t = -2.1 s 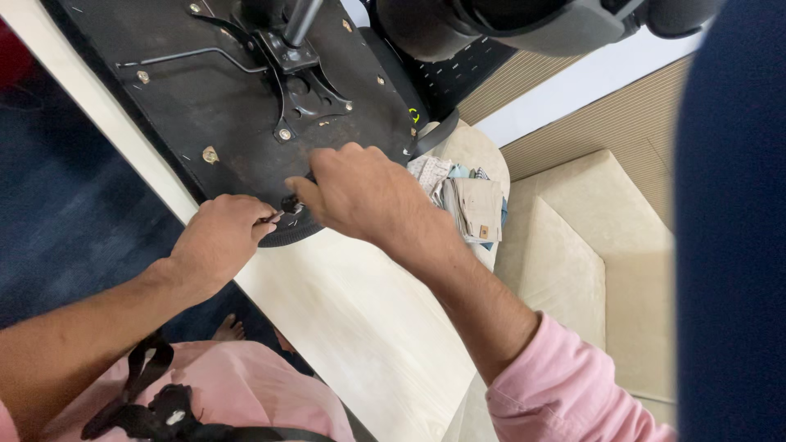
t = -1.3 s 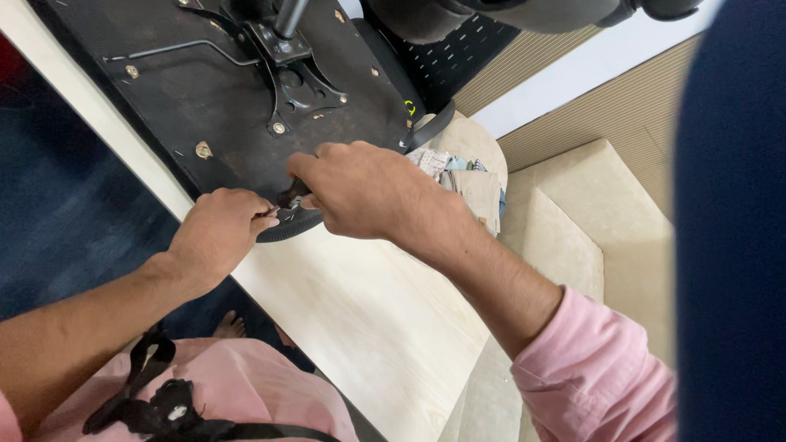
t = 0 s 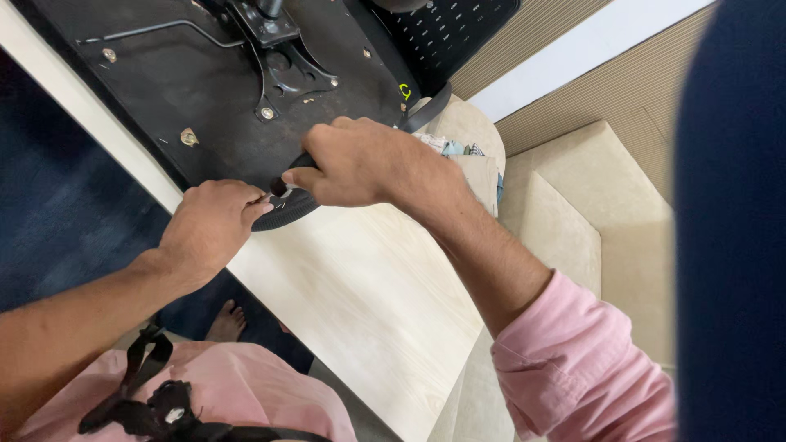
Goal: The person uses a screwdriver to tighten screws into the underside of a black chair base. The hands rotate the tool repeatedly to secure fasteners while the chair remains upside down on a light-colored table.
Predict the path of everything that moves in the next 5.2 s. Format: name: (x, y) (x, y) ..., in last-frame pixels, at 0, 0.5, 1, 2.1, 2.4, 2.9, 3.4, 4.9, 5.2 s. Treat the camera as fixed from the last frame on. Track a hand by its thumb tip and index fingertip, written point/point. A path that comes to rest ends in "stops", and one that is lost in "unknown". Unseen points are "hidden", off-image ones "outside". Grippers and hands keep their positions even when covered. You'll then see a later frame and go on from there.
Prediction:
black-handled screwdriver: (292, 172) (280, 172) (291, 176) (267, 185) (272, 174) (283, 167) (280, 157) (304, 165) (301, 159)
left hand: (271, 206)/(253, 216) (269, 204)/(259, 207) (270, 207)/(257, 210) (268, 206)/(250, 215) (266, 203)/(257, 205) (274, 206)/(260, 209) (292, 182)/(284, 162) (319, 204)/(295, 158) (318, 193)/(296, 156)
right hand: (296, 176)/(336, 182) (283, 138)/(324, 177) (306, 191)/(324, 167) (262, 149)/(296, 172) (285, 166)/(300, 157) (267, 154)/(309, 153) (273, 172)/(256, 136) (292, 149)/(305, 132) (303, 176)/(272, 146)

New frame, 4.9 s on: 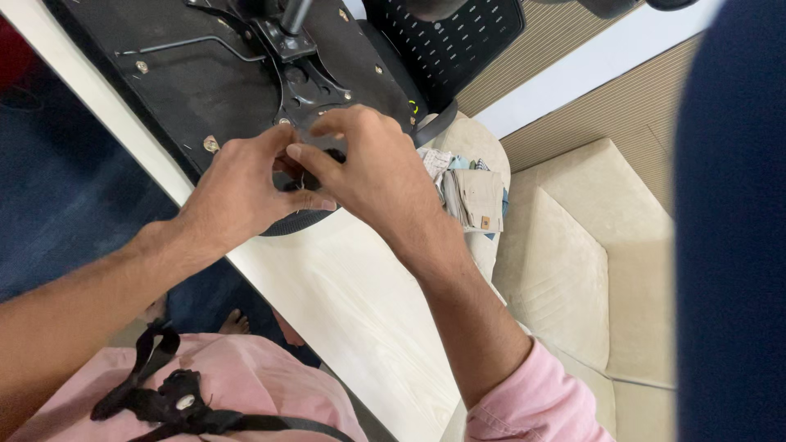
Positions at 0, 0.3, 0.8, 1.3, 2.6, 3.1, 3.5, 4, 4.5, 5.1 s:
black-handled screwdriver: (314, 172) (313, 166) (319, 191) (313, 175) (321, 180) (319, 178) (326, 179) (323, 177) (313, 182) (321, 179)
left hand: (327, 210)/(305, 165) (327, 200)/(306, 163) (333, 213)/(315, 180) (340, 196)/(316, 170) (342, 199)/(321, 165) (338, 201)/(323, 173) (346, 203)/(326, 171) (341, 204)/(329, 176) (335, 198)/(314, 189) (341, 192)/(326, 187)
right hand: (304, 156)/(317, 141) (314, 181)/(286, 152) (319, 166)/(346, 176) (330, 159)/(357, 180) (333, 171)/(368, 184) (337, 173)/(366, 176) (337, 159)/(348, 156) (337, 181)/(345, 169) (310, 152)/(356, 198) (315, 153)/(351, 194)

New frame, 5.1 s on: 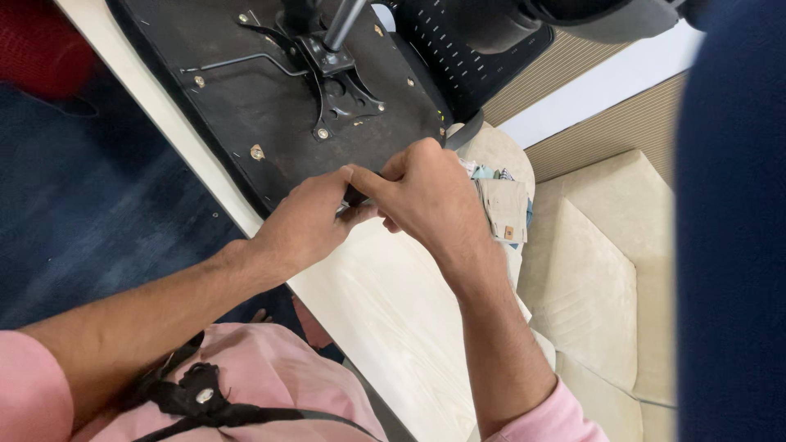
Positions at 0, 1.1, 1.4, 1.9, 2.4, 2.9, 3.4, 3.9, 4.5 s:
black-handled screwdriver: (352, 196) (361, 191) (359, 186) (367, 185) (380, 174) (371, 169) (377, 174) (361, 178) (367, 180)
left hand: (371, 208)/(356, 202) (370, 208)/(356, 201) (373, 206)/(356, 195) (372, 210)/(372, 183) (380, 209)/(371, 170) (372, 208)/(355, 177) (376, 210)/(365, 171) (374, 199)/(364, 180) (389, 204)/(358, 156)
right hand: (350, 172)/(382, 212) (357, 173)/(382, 188) (358, 169)/(384, 185) (366, 178)/(367, 171) (377, 186)/(376, 157) (375, 176)/(381, 149) (381, 184)/(367, 159) (379, 183)/(364, 145) (378, 176)/(384, 155)

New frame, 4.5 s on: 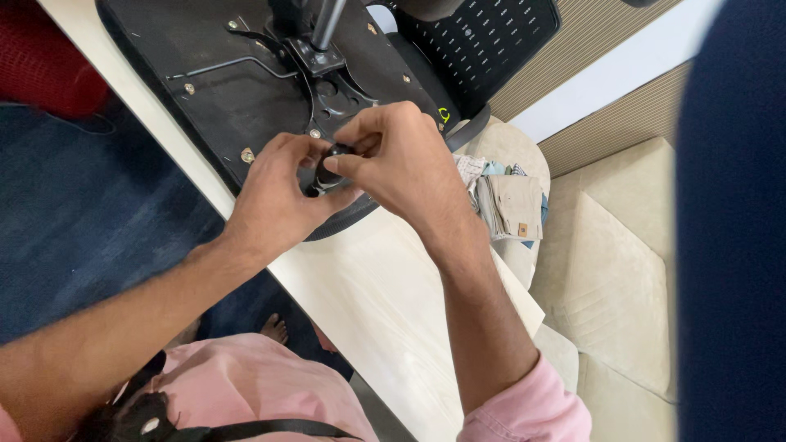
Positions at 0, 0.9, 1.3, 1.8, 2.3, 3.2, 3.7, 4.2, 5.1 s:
black-handled screwdriver: (330, 168) (330, 183) (333, 192) (331, 187) (337, 180) (341, 188) stops
left hand: (357, 192)/(324, 145) (355, 204)/(330, 164) (352, 215)/(339, 169) (350, 211)/(333, 183) (345, 206)/(339, 179) (353, 215)/(345, 196) (343, 217)/(337, 187) (351, 222)/(323, 188) (351, 218)/(334, 199)
right hand: (337, 162)/(344, 142) (325, 155)/(361, 179) (328, 175)/(342, 168) (338, 193)/(323, 160) (331, 175)/(350, 147) (328, 174)/(353, 178) (333, 172)/(349, 152) (340, 183)/(362, 159) (334, 192)/(313, 167)

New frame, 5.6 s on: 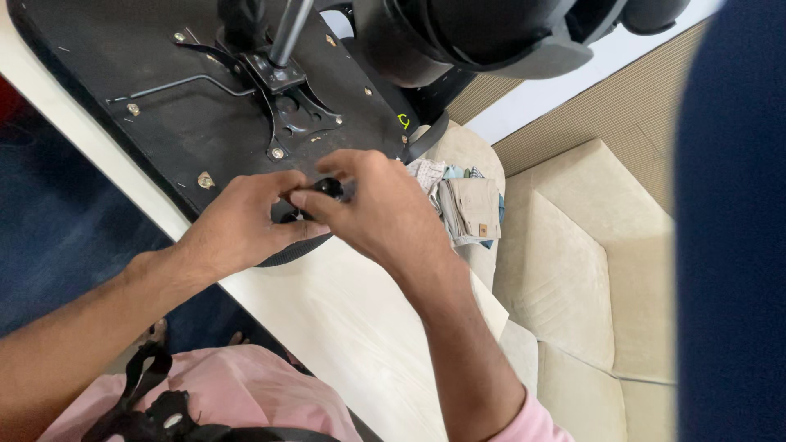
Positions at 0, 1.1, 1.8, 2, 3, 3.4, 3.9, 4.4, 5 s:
black-handled screwdriver: (322, 194) (308, 218) (317, 201) (328, 201) (317, 209) (319, 203) (332, 205) (301, 212) (300, 214)
left hand: (329, 229)/(303, 215) (323, 234)/(308, 212) (327, 230)/(312, 193) (325, 225)/(312, 204) (332, 238)/(318, 191) (338, 235)/(323, 198) (336, 223)/(331, 197) (284, 227)/(281, 220) (270, 236)/(265, 232)
right hand: (306, 204)/(324, 177) (310, 194)/(329, 200) (317, 203)/(327, 187) (304, 214)/(307, 182) (324, 195)/(336, 199) (336, 207)/(332, 185) (340, 189)/(363, 204) (311, 203)/(324, 202) (309, 230)/(321, 213)

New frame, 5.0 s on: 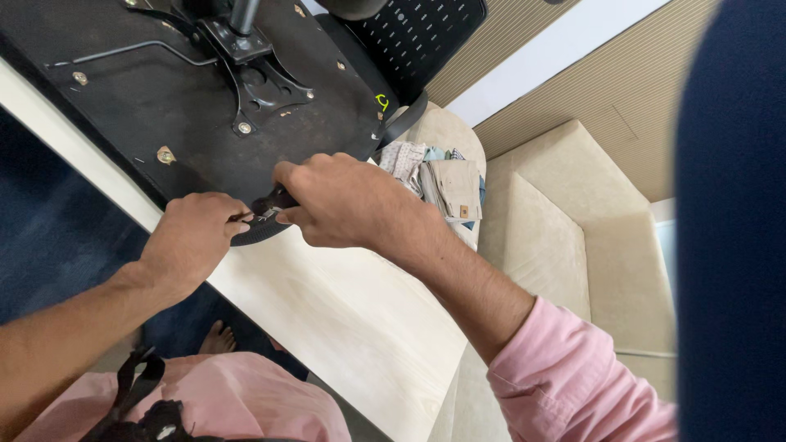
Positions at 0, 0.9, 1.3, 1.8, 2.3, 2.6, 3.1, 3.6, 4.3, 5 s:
black-handled screwdriver: (279, 199) (260, 205) (261, 202) (261, 208) (262, 203) (270, 200) (272, 208) (257, 216) (249, 207) (253, 202)
right hand: (289, 215)/(301, 198) (284, 220)/(276, 191) (260, 187)/(305, 206) (281, 223)/(266, 193) (269, 178)/(314, 208) (252, 206)/(253, 157) (269, 222)/(292, 210) (254, 188)/(302, 210) (268, 194)/(238, 171) (288, 197)/(256, 188)

